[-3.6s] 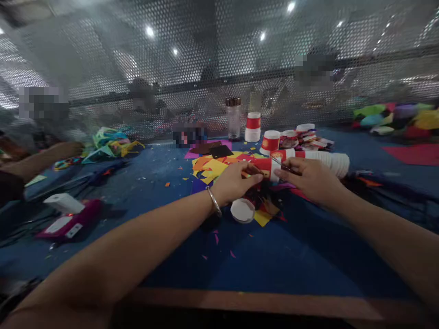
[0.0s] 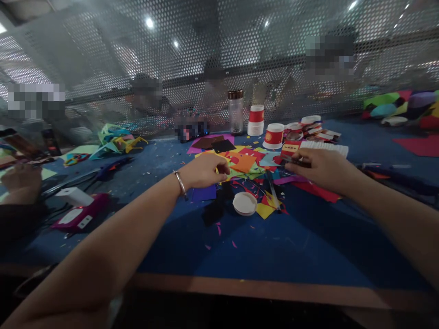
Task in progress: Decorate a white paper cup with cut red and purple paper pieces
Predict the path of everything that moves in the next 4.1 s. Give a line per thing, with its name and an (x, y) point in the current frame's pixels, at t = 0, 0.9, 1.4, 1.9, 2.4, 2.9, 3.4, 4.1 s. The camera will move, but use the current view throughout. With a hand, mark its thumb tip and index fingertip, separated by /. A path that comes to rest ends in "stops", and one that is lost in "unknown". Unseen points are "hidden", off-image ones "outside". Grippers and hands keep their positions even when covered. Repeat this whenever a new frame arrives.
small scissors with dark red handles: (294, 162) (295, 167) (297, 174) (303, 174) (298, 174) (305, 165) (281, 171) (275, 167)
purple paper strip: (289, 179) (289, 179) (289, 179) (289, 179) (289, 179) (291, 169) (266, 180) (250, 170)
left hand: (225, 177)/(228, 178) (223, 183)/(223, 179) (229, 173)/(231, 169) (229, 179)/(228, 181) (221, 164)/(222, 165) (232, 168)/(232, 168) (266, 183)/(262, 175) (252, 166)/(249, 165)
right hand: (285, 166)/(296, 168) (285, 171)/(292, 170) (288, 177)/(297, 180) (292, 178)/(302, 181) (291, 180)/(295, 180) (293, 175)/(303, 178) (266, 187)/(277, 188) (260, 180)/(275, 186)

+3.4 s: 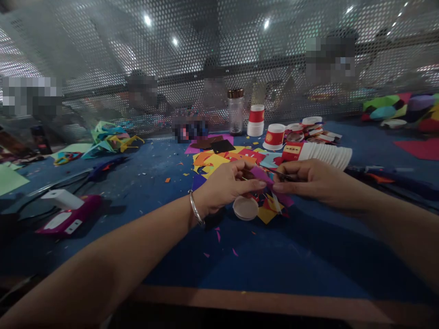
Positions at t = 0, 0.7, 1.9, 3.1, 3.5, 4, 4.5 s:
purple paper strip: (269, 184) (252, 173) (276, 205) (260, 200) (250, 195) (254, 180) (240, 170)
left hand: (269, 186)/(264, 178) (253, 169)/(250, 168) (286, 196)/(275, 204) (274, 194)/(264, 200) (270, 194)/(258, 198) (256, 186)/(248, 193) (248, 176)/(241, 175)
right hand: (269, 192)/(280, 192) (263, 184)/(278, 190) (273, 172)/(286, 195) (273, 172)/(294, 194) (273, 172)/(295, 194) (272, 176)/(294, 197) (275, 173)/(292, 195)

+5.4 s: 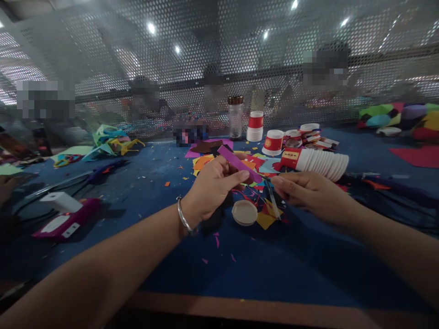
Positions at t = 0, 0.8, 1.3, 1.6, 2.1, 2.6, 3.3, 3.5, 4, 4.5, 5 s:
left hand: (256, 173)/(249, 160) (255, 177)/(239, 161) (260, 178)/(240, 163) (260, 182)/(241, 162) (255, 184)/(242, 164) (258, 184)/(243, 168) (261, 184)/(249, 171) (260, 182)/(248, 172) (259, 180)/(244, 168) (257, 179)/(249, 168) (262, 178)/(247, 170)
right hand: (270, 177)/(288, 199) (267, 182)/(289, 200) (266, 182)/(291, 200) (264, 184)/(291, 201) (265, 185)/(291, 203) (265, 185)/(290, 202) (266, 183)/(287, 202) (267, 182)/(290, 201) (268, 181)/(290, 199) stops

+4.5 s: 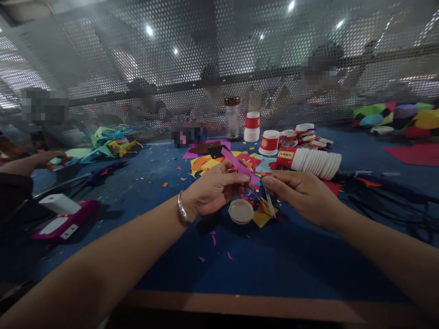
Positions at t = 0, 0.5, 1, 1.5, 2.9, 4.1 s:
purple paper strip: (239, 165) (239, 164) (237, 170) (241, 176) (253, 185) (258, 204)
left hand: (252, 178)/(245, 168) (256, 177)/(242, 169) (258, 177)/(254, 175) (267, 182)/(261, 182) (254, 168)/(249, 180) (261, 185)/(250, 193)
right hand: (262, 178)/(283, 197) (262, 178)/(283, 197) (262, 178)/(282, 197) (263, 178)/(281, 198) (258, 179)/(274, 196) (265, 173)/(282, 193)

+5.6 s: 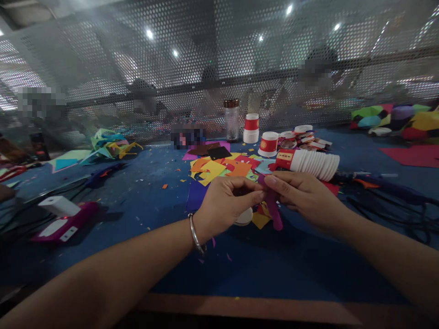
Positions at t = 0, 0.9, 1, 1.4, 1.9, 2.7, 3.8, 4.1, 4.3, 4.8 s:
small scissors with dark red handles: (273, 179) (273, 174) (272, 175) (274, 173) (273, 176) (273, 173) (274, 186) (273, 183) (281, 180) (287, 186)
purple paper strip: (272, 202) (245, 182) (245, 181) (245, 185) (259, 182) (249, 178) (257, 189) (251, 180) (248, 179) (251, 187)
left hand: (271, 198)/(266, 196) (244, 176)/(240, 176) (244, 175)/(241, 176) (250, 166)/(254, 176) (261, 190)/(245, 167) (251, 188)/(253, 161) (257, 202)/(273, 179) (252, 194)/(264, 170) (251, 189)/(255, 161) (248, 188)/(254, 174)
right hand: (261, 176)/(276, 199) (265, 172)/(280, 191) (265, 174)/(282, 192) (268, 172)/(280, 191) (256, 186)/(266, 192) (266, 176)/(274, 191) (257, 194)/(281, 209) (261, 186)/(281, 202) (265, 184)/(287, 195) (268, 191)/(291, 198)

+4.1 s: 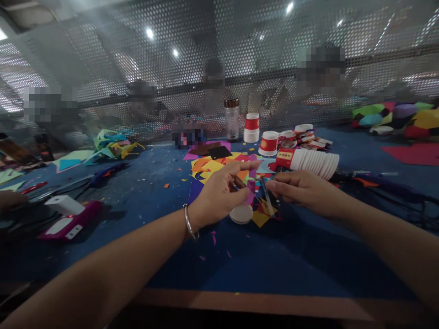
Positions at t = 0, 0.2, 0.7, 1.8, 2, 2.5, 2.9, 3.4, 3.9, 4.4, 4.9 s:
small scissors with dark red handles: (273, 182) (281, 179) (287, 184) (291, 189) (292, 188) (292, 194) (295, 197) stops
purple paper strip: (251, 179) (248, 178) (251, 186) (242, 193) (243, 194) (254, 195) (283, 258) (276, 246) stops
clear pen with black grip: (268, 198) (268, 198) (268, 198) (268, 198) (268, 198) (268, 198) (268, 198) (263, 191) (269, 167) (318, 222) (311, 219)
left hand: (252, 193)/(264, 169) (251, 188)/(255, 160) (248, 187)/(254, 173) (233, 189)/(236, 189) (241, 192)/(238, 189) (255, 190)/(249, 185) (277, 244)/(278, 244) (302, 317)/(292, 277) (295, 309)/(293, 280) (295, 308)/(292, 287) (297, 303)/(294, 281)
right hand: (261, 184)/(280, 201) (265, 182)/(286, 193) (268, 190)/(291, 197) (277, 191)/(294, 200) (277, 189)/(295, 199) (283, 196)/(292, 195) (290, 198)/(298, 196) (272, 186)/(260, 189) (277, 177)/(273, 179) (294, 235)/(291, 245) (285, 234)/(285, 246)

